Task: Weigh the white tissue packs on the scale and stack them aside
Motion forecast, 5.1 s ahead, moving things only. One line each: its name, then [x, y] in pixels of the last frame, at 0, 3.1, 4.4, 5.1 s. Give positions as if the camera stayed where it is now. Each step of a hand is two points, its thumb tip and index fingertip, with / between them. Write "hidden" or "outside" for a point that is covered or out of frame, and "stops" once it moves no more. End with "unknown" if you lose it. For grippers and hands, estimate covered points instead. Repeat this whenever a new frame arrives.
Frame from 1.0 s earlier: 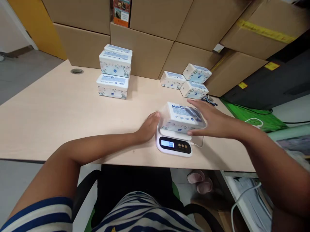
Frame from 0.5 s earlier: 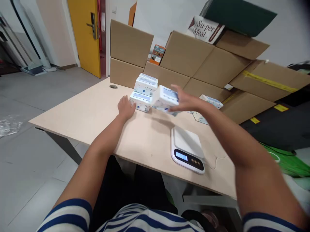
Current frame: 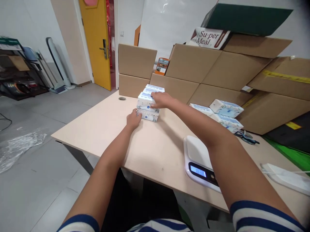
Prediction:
white Manhua tissue pack: [201, 110] [209, 144] [224, 143] [221, 143]
left hand: [140, 113]/[138, 109] [134, 101]/[129, 101] unknown
right hand: [151, 107]/[151, 98] [207, 155]/[195, 126] [236, 151]/[246, 130] [246, 149]/[245, 127]

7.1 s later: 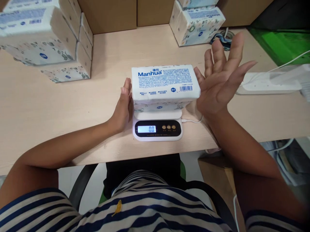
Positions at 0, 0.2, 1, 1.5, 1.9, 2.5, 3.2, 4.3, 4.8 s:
white Manhua tissue pack: [165, 87] [165, 87] [156, 74] [105, 44] [100, 37] [96, 37] [87, 33] [87, 28] [87, 28]
white Manhua tissue pack: [198, 26] [198, 26] [198, 26] [198, 26] [198, 26] [198, 26] [198, 26] [198, 26] [172, 34]
right hand: [240, 65]/[240, 16] [190, 90]/[201, 38] [158, 87]/[165, 56] [112, 59]/[112, 35] [108, 54]/[105, 28] [105, 52]/[101, 31] [108, 52]/[98, 27] [177, 52]/[183, 30] [172, 51]/[175, 36]

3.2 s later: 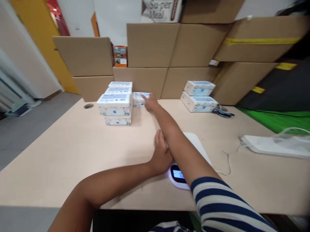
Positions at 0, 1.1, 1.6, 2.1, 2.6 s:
white Manhua tissue pack: [200, 104] [200, 104] [196, 106] [189, 121] [189, 123]
left hand: [179, 147]/[165, 128] [172, 138]/[164, 128] [173, 142]/[165, 131] [172, 139]/[166, 129] [172, 138]/[166, 128]
right hand: [146, 108]/[143, 95] [197, 114]/[199, 102] [193, 112]/[193, 104] [185, 126]/[188, 111] [184, 128]/[186, 111]

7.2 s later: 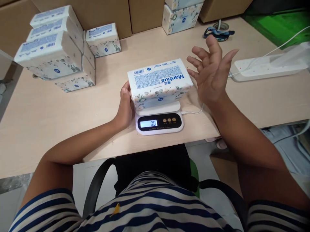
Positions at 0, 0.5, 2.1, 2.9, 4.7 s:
white Manhua tissue pack: [160, 84] [160, 84] [129, 39] [87, 32] [82, 15]
left hand: [121, 85]/[141, 81] [121, 85]/[139, 77] [109, 78]/[113, 89] [108, 85]/[112, 95] [108, 81]/[113, 92]
right hand: [235, 48]/[200, 33] [236, 51]/[198, 35] [135, 59]/[117, 8] [93, 40]/[81, 23] unknown

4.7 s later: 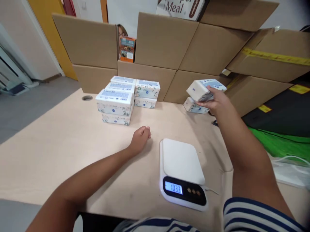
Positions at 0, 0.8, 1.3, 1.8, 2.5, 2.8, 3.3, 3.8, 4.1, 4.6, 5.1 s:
white Manhua tissue pack: hidden [194, 155] [196, 151] [198, 149] [189, 150] [188, 150] [188, 150] [190, 150] [197, 149] stops
left hand: [149, 126]/[149, 136] [172, 156]/[170, 128] [165, 145]/[159, 121] [166, 145]/[157, 120] [159, 141]/[157, 132] [159, 140]/[156, 132] [159, 141]/[157, 132] [159, 142]/[157, 132] [159, 140]/[158, 130] [159, 133]/[157, 127] [162, 133]/[156, 127]

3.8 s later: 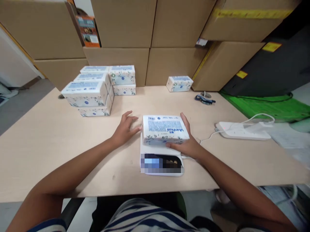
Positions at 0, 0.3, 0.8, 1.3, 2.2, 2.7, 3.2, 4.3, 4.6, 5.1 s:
white Manhua tissue pack: [165, 130] [168, 128] [168, 128] [168, 128] [168, 128] [163, 132] [128, 102] [120, 97] stops
left hand: [140, 128]/[137, 120] [140, 126]/[138, 117] [138, 121]/[136, 115] [141, 120]/[136, 115] [140, 121]/[136, 115] [135, 120]/[135, 117] [125, 114]/[125, 110] [126, 115]/[126, 111] [124, 114]/[125, 111] [123, 113]/[127, 113]
right hand: [164, 145]/[180, 112] [185, 142]/[193, 108] [210, 128]/[202, 104] [212, 127]/[205, 102] [210, 126]/[206, 103] [171, 140]/[168, 117] [130, 112]/[122, 97] [124, 106]/[114, 92] [128, 101]/[121, 95] [165, 91]/[174, 84]

